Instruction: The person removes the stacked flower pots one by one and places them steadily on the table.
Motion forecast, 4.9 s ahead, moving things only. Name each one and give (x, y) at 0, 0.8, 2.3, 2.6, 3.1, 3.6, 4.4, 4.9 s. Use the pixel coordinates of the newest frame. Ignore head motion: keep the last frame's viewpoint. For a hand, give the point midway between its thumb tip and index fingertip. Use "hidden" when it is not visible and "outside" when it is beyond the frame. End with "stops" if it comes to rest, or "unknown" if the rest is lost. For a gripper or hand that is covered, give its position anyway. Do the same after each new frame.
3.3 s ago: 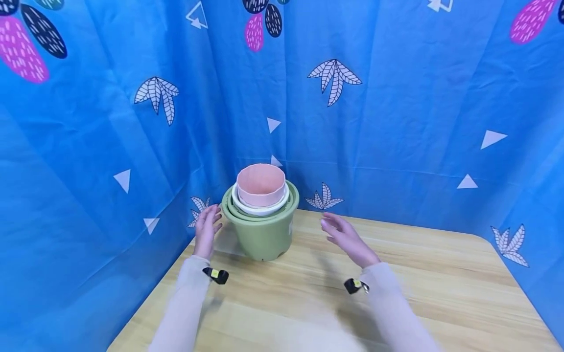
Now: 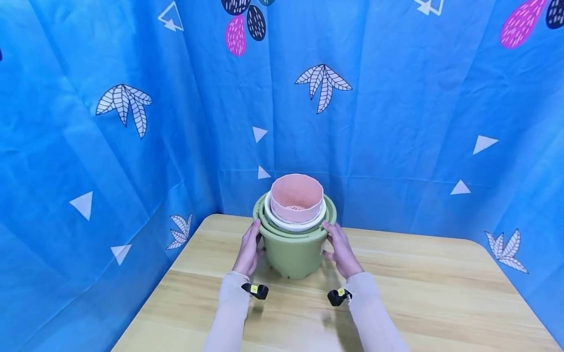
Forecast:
pink flower pot: (297, 199) (297, 199) (296, 199) (296, 199) (296, 199) (295, 199) (299, 190) (307, 174)
right hand: (323, 222) (325, 223) (325, 196) (309, 201) (303, 205) (301, 207) (306, 190) (315, 173)

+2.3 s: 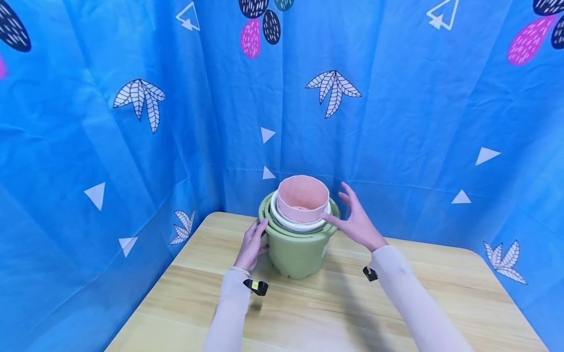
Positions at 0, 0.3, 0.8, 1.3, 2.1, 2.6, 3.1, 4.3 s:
pink flower pot: (303, 200) (303, 200) (303, 200) (302, 200) (306, 192) (315, 176) (338, 168) (374, 206)
right hand: (331, 198) (315, 202) (310, 206) (307, 208) (314, 192) (324, 176) (346, 168) (381, 206)

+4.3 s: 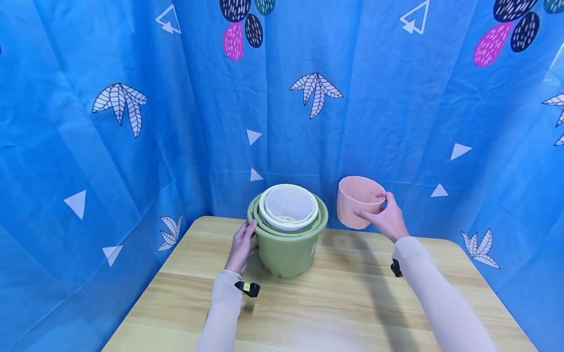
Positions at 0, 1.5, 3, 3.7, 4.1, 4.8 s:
pink flower pot: (359, 202) (341, 230) (342, 230) (330, 229) stops
right hand: (365, 203) (345, 235) (343, 235) (344, 228) (317, 208) (297, 227)

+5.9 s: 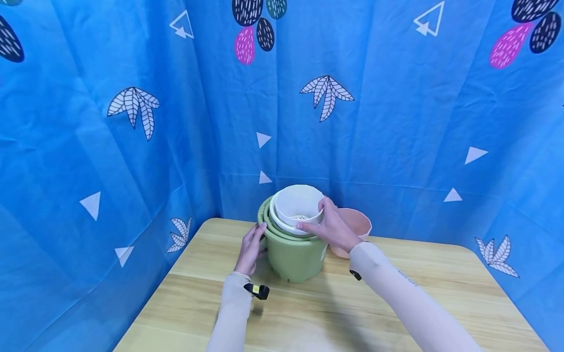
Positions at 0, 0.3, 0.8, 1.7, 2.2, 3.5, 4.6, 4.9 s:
white ribbed flower pot: (298, 206) (300, 205) (304, 201) (309, 193) (322, 184) (361, 194) (379, 206) (381, 210)
right hand: (306, 220) (308, 215) (313, 208) (320, 193) (333, 183) (370, 194) (386, 206) (388, 210)

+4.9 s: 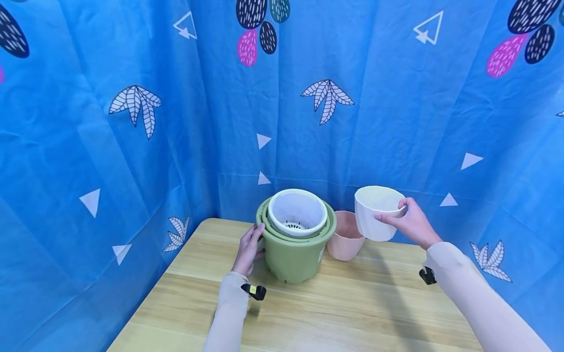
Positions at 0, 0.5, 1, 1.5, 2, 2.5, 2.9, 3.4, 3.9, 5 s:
white ribbed flower pot: (379, 213) (382, 215) (386, 215) (389, 215) (392, 216) (394, 216) (395, 223) (386, 238) (384, 241) (382, 242)
right hand: (386, 212) (391, 215) (394, 216) (399, 216) (403, 219) (405, 220) (404, 226) (393, 240) (389, 245) (387, 249)

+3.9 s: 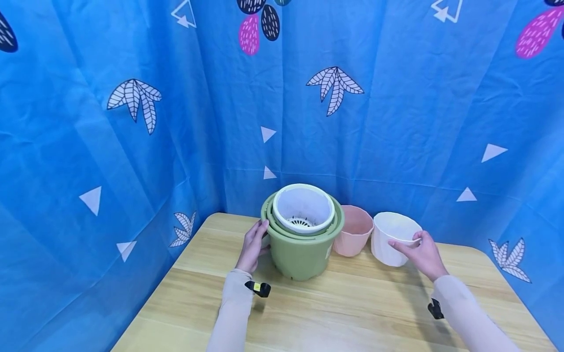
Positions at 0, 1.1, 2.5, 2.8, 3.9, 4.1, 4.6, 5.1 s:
right hand: (400, 243) (398, 247) (341, 230) (338, 227) (331, 226) stops

